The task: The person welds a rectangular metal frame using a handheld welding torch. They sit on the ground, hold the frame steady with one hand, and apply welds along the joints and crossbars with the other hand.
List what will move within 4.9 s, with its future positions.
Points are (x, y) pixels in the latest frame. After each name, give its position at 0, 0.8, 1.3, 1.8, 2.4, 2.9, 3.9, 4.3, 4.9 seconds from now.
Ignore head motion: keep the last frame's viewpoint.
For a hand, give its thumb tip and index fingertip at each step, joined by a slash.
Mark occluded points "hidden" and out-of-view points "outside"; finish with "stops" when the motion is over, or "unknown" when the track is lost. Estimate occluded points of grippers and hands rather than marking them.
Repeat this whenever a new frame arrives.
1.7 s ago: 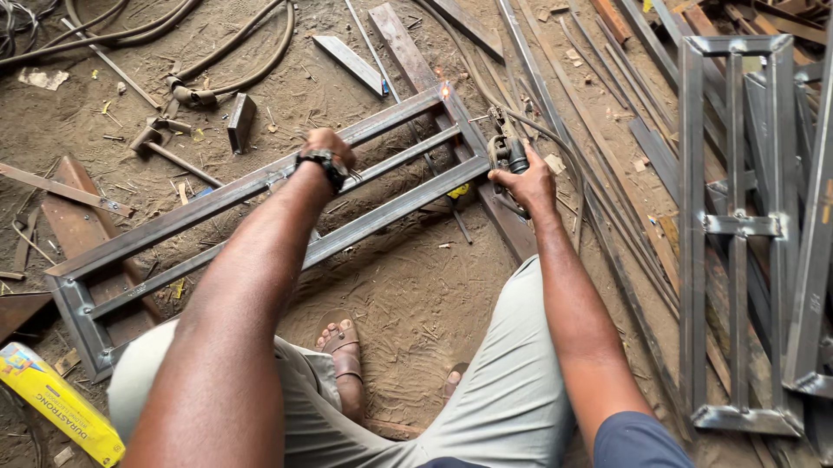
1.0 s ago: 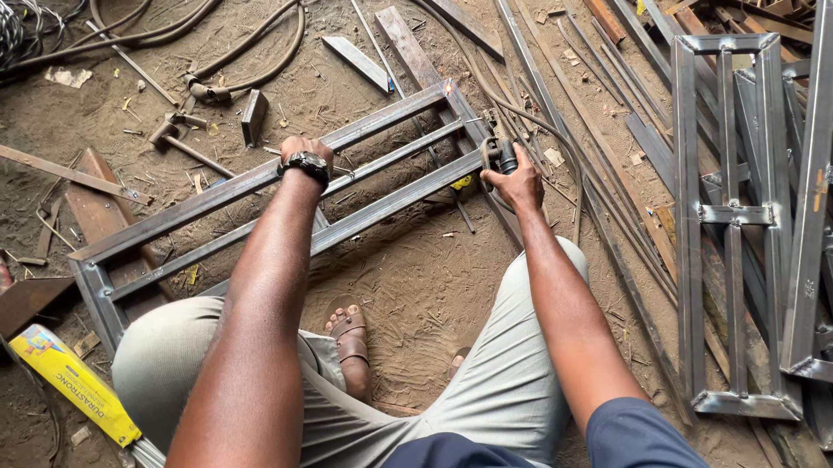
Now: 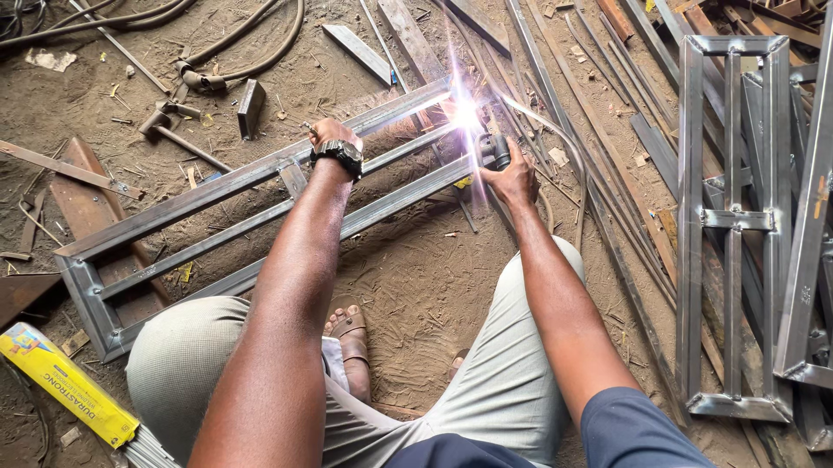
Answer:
welding electrode holder with cable: (493, 144) (504, 170) (507, 184) (503, 189) (504, 208) (510, 199) (612, 242) (638, 265) (646, 281)
bunch of thin welding rods: (312, 129) (320, 156) (321, 171) (314, 175) (312, 195) (319, 184) (386, 199) (407, 227) (434, 244)
left hand: (343, 165)/(328, 158) (349, 191)/(336, 182) (355, 199)/(345, 193) (349, 202)/(340, 197) (348, 219)/(339, 214) (350, 212)/(339, 205) (416, 225)/(400, 221) (436, 253)/(425, 247) (457, 267)/(442, 264)
right hand: (469, 168)/(511, 131) (482, 192)/(520, 154) (487, 206)/(525, 167) (483, 212)/(521, 173) (486, 232)/(521, 191) (491, 222)/(525, 180) (591, 272)/(629, 235) (616, 289)/(654, 256) (622, 302)/(657, 267)

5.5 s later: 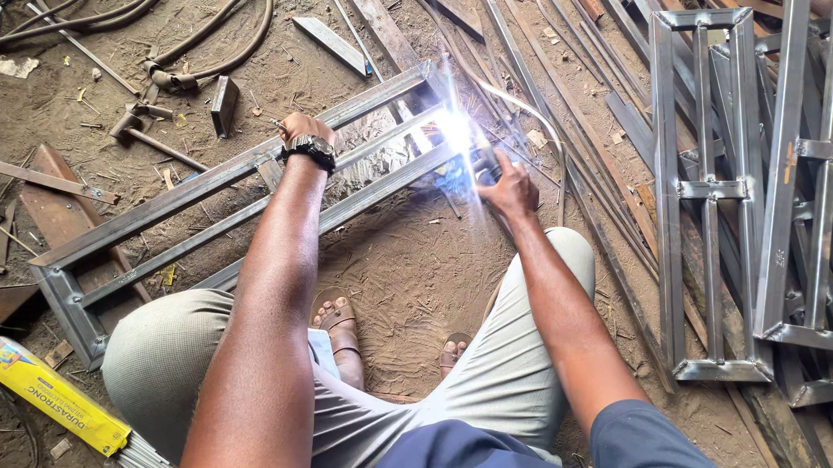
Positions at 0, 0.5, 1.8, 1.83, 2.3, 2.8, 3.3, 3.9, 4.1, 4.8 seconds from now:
welding electrode holder with cable: (484, 157) (524, 166) (550, 175) (550, 176) (559, 167) (559, 171) (563, 171) (584, 161) (588, 159) (586, 168)
bunch of thin welding rods: (281, 126) (311, 142) (345, 152) (344, 153) (349, 144) (353, 146) (356, 144) (379, 135) (383, 134) (383, 143)
left hand: (313, 156)/(299, 149) (344, 168)/(326, 164) (376, 177)/(359, 175) (376, 178)/(359, 176) (379, 170)/(364, 167) (384, 171)/(368, 168) (384, 172)/(370, 168) (409, 163)/(394, 160) (414, 163)/(399, 159) (411, 171)/(396, 166)
right hand: (469, 185)/(496, 144) (500, 188)/(536, 154) (529, 198)/(561, 162) (529, 199)/(561, 162) (536, 188)/(571, 155) (538, 193)/(569, 160) (541, 194)/(573, 159) (563, 184)/(595, 151) (567, 183)/(600, 150) (564, 192)/(597, 157)

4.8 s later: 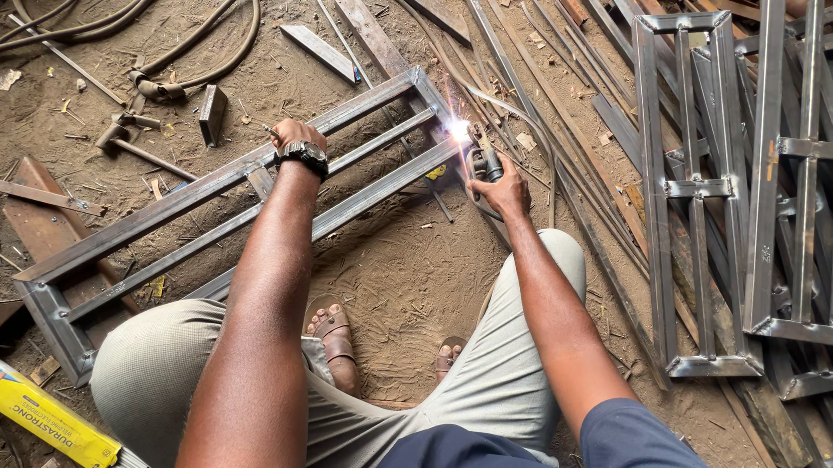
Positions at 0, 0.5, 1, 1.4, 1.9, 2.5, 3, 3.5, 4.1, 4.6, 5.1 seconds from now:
welding electrode holder with cable: (487, 157) (492, 143) (498, 134) (497, 133) (505, 126) (507, 120) (516, 120) (518, 124) (521, 127) (530, 136) (529, 137)
bunch of thin welding rods: (271, 131) (276, 115) (286, 105) (285, 103) (291, 99) (296, 91) (304, 95) (310, 96) (311, 98) (321, 107) (321, 108)
left hand: (306, 162)/(288, 156) (316, 148)/(298, 143) (320, 139)/(303, 131) (319, 139)/(303, 132) (328, 129)/(312, 125) (329, 127)/(317, 118) (341, 124)/(325, 120) (345, 130)/(327, 124) (348, 131)/(330, 126) (353, 140)/(336, 134) (351, 143)/(337, 135)
right hand: (466, 182)/(499, 146) (470, 164)/(506, 132) (476, 157)/(509, 123) (476, 157)/(509, 122) (484, 148)/(518, 116) (490, 144)/(518, 111) (494, 139)/(527, 111) (497, 146)/(532, 114) (496, 149)/(532, 116) (509, 155)/(542, 126) (508, 159)/(539, 127)

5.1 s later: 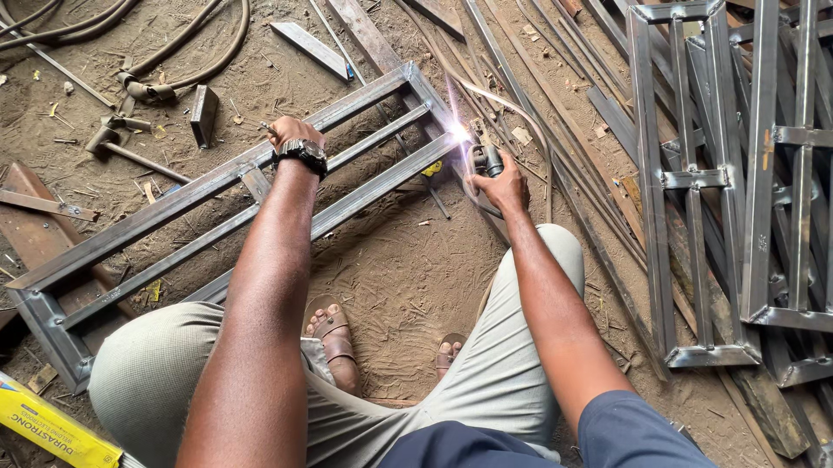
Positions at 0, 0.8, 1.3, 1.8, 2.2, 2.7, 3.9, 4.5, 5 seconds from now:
welding electrode holder with cable: (488, 153) (490, 155) (485, 160) (486, 164) (485, 168) (483, 165) stops
bunch of thin welding rods: (268, 127) (266, 134) (262, 137) (263, 140) (261, 140) (260, 141) stops
left hand: (303, 162)/(287, 155) (305, 164)/(285, 159) (301, 167)/(281, 162) (300, 172)/(280, 166) (301, 170)/(283, 165) (299, 173)/(278, 168) (295, 172)/(275, 167) stops
right hand: (467, 176)/(500, 143) (469, 176)/(502, 143) (462, 182)/(498, 149) (461, 188)/(496, 152) (460, 182)/(493, 154) (458, 185)/(496, 152) (456, 183)/(495, 151) stops

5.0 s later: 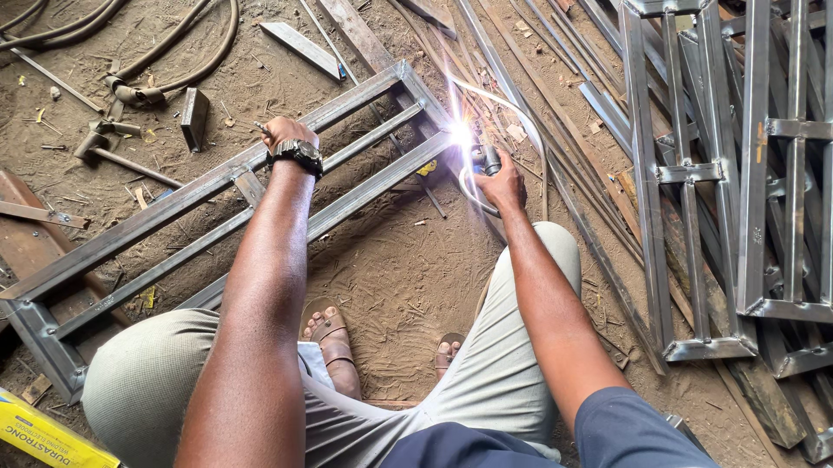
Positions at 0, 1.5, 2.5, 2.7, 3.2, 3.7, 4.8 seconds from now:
welding electrode holder with cable: (485, 153) (460, 140) (374, 182) (341, 177) (231, 204) (230, 196) (223, 196)
bunch of thin welding rods: (263, 129) (273, 175) (107, 215) (94, 241) outside (63, 309) (87, 278)
left hand: (298, 162)/(280, 155) (274, 165)/(271, 167) (67, 234)/(58, 240) (60, 260)/(41, 271) outside (43, 308)/(43, 309) (90, 271)/(75, 277)
right hand: (460, 171)/(498, 139) (437, 169)/(474, 130) (393, 229)/(387, 163) (369, 221)/(351, 155) (250, 242)/(238, 176) (241, 234)/(239, 172) (235, 234)/(225, 173)

